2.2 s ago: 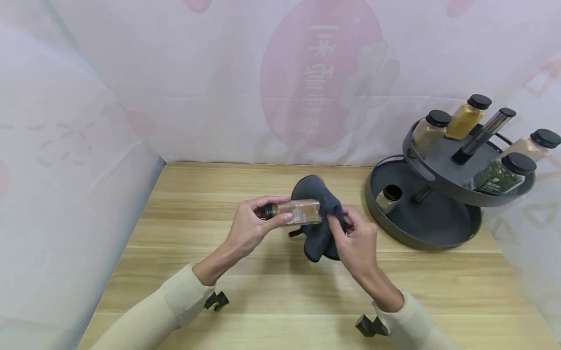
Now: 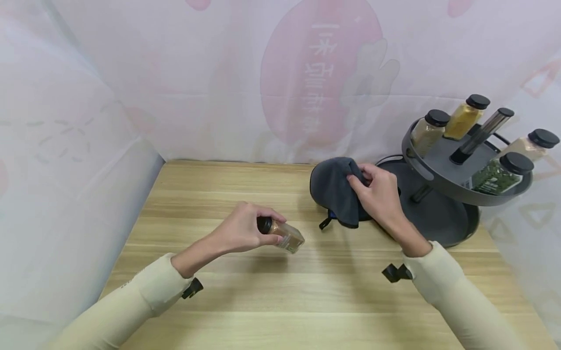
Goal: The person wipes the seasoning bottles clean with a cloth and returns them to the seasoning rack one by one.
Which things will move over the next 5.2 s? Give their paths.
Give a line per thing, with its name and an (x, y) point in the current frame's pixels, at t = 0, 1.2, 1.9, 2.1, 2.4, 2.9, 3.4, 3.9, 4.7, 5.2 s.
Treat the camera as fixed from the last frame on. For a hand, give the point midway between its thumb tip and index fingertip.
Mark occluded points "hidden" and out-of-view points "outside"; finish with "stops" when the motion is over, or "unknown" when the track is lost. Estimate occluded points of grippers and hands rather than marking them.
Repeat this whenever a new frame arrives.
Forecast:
brown seasoning bottle with black cap: (282, 233) (274, 264) (275, 270) (275, 272) (277, 275) (274, 272) (273, 272) (273, 272) (292, 247) (325, 225)
dark gray cloth: (337, 190) (306, 189) (305, 200) stops
left hand: (277, 232) (271, 263) (273, 272) (275, 274) (277, 274) (275, 273) (272, 277) (272, 277) (289, 253) (319, 231)
right hand: (341, 173) (298, 187) (280, 216) (279, 220) (279, 224) (296, 228) (327, 233) (383, 232) (416, 244) (412, 243)

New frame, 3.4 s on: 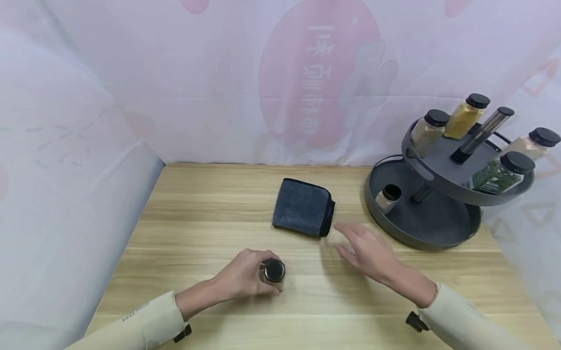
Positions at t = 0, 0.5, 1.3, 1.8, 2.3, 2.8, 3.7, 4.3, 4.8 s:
brown seasoning bottle with black cap: (273, 274) (273, 274) (292, 249) (324, 227) (365, 210) (403, 204) (404, 210) (404, 215) (403, 215)
left hand: (272, 279) (272, 278) (289, 255) (319, 232) (358, 217) (395, 208) (396, 213) (394, 219) (396, 218)
right hand: (327, 235) (383, 232) (417, 245) (413, 244) (407, 242) stops

